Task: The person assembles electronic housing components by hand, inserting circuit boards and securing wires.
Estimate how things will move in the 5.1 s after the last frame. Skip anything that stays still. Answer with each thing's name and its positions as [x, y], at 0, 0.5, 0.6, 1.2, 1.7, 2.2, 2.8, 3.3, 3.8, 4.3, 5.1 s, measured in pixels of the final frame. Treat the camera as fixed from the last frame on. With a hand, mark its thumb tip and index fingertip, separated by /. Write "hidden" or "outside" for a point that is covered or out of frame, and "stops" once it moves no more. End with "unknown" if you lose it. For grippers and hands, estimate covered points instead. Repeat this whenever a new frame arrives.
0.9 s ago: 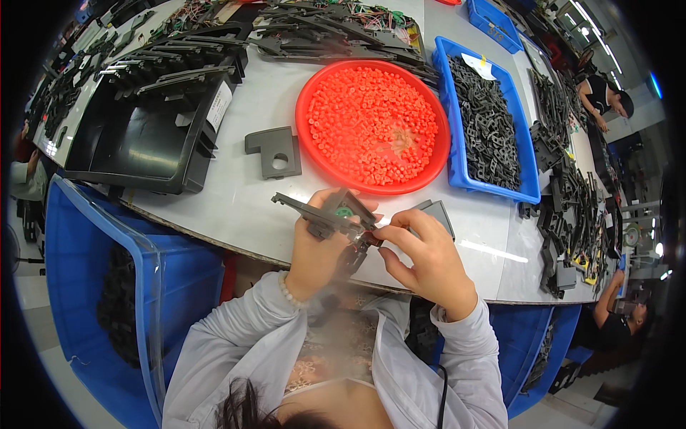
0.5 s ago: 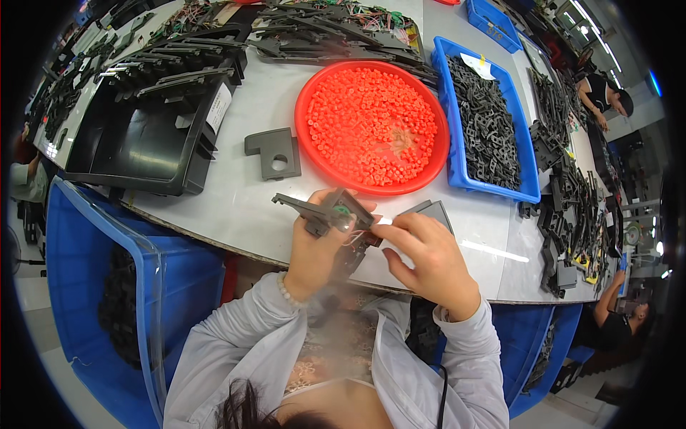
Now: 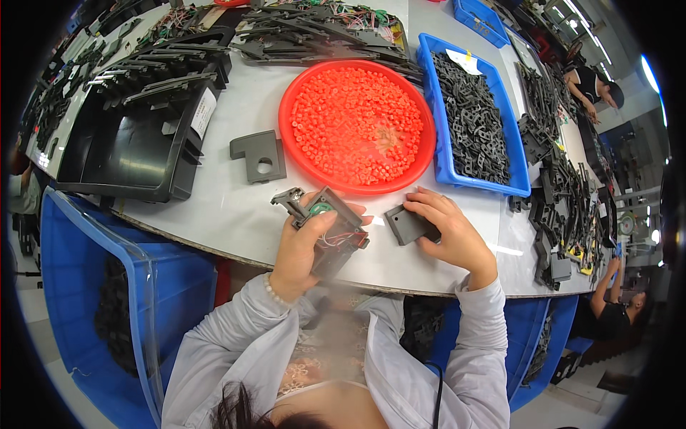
dark gray housing with long arm and green circuit board: [330, 225] [335, 222] [332, 223] [319, 221] [295, 210] [290, 209] [286, 209] [288, 204] [282, 214] [297, 180] [181, 60]
gray plastic cover with small screw hole: [412, 224] [408, 237] [385, 238] [350, 237] [331, 230] [324, 223] [323, 224] [320, 220] [319, 223] [330, 200] [191, 55]
left hand: [330, 211]/[340, 195] [314, 210]/[341, 186] [291, 224]/[341, 185] [288, 246]/[336, 188] [284, 233]/[330, 183] [248, 218]/[324, 183] [251, 217]/[323, 187] [261, 199]/[319, 183] [301, 216]/[321, 171] [302, 181]/[332, 163] [210, 78]/[199, 39]
right hand: [426, 240]/[412, 204] [406, 254]/[422, 210] [381, 264]/[398, 211] [346, 259]/[362, 208] [331, 288]/[362, 195] [330, 281]/[361, 199] [328, 287]/[359, 201] [324, 279]/[358, 198] [344, 230]/[334, 204] [326, 233]/[353, 190] [419, 200]/[445, 163]

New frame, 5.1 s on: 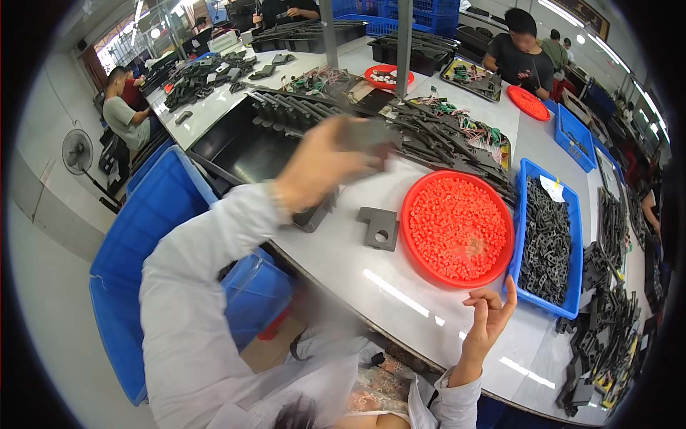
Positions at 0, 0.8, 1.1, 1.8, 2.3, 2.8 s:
dark gray housing with long arm and green circuit board: [364, 142] [315, 150] [322, 144] stops
gray plastic cover with small screw hole: [367, 137] [323, 161] stops
gray plastic cover with large round hole: [379, 227] [379, 227] [379, 227] [384, 242] [386, 226] [381, 220]
dark gray arm piece with wired circuit board: hidden hidden hidden [486, 161] [483, 146] [490, 133]
left hand: [379, 164]/[374, 127] [310, 165]/[308, 146] [288, 152]/[284, 126] [372, 262]/[381, 219] [388, 202]/[407, 226] [384, 189]/[407, 218]
right hand: [484, 300]/[512, 277] [483, 300]/[502, 281] [486, 303]/[502, 283] [499, 170]/[499, 159] [497, 154]/[493, 137] [510, 133]/[505, 128]

